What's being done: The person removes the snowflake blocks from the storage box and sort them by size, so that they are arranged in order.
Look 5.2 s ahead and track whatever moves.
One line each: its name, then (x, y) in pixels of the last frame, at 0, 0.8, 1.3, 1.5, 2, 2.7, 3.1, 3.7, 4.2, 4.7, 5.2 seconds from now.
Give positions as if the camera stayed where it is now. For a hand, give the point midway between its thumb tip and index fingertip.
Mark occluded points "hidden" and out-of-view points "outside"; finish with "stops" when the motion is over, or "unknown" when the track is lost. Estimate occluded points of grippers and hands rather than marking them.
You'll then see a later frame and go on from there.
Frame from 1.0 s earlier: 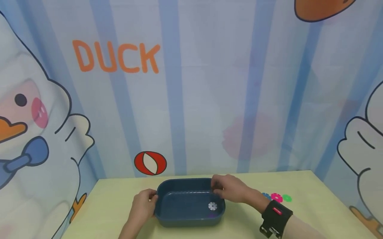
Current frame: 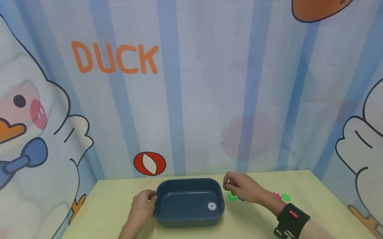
brown snowflake block: (226, 187) (235, 183) (242, 182) (246, 184) (254, 186) (262, 186) (266, 187) (280, 189) (289, 190) (293, 194) (294, 196)
right hand: (222, 180) (231, 176) (237, 176) (240, 177) (247, 179) (253, 180) (257, 181) (270, 182) (279, 183) (283, 185) (283, 188)

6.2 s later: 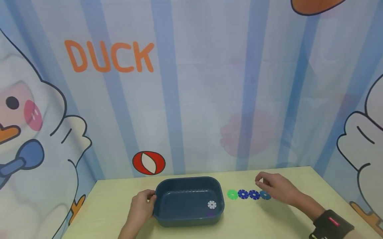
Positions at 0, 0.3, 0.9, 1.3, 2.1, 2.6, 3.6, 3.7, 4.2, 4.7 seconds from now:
white snowflake block: (212, 204) (212, 204) (212, 204) (212, 204) hidden hidden hidden (207, 201) (219, 186) (233, 185)
right hand: (250, 178) (241, 181) (222, 182) (210, 184) (200, 195) (208, 196) (206, 196) (204, 194) (215, 181) (228, 179)

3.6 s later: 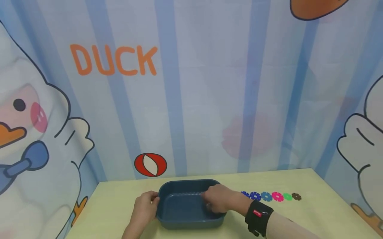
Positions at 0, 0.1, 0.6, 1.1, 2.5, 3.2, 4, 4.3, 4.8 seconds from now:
white snowflake block: hidden (208, 203) (221, 188) (235, 186) (257, 186) (271, 190) (282, 188) (289, 188) (297, 189)
right hand: (208, 198) (206, 196) (216, 183) (230, 181) (249, 180) (261, 183) (272, 184) (277, 183) (285, 183)

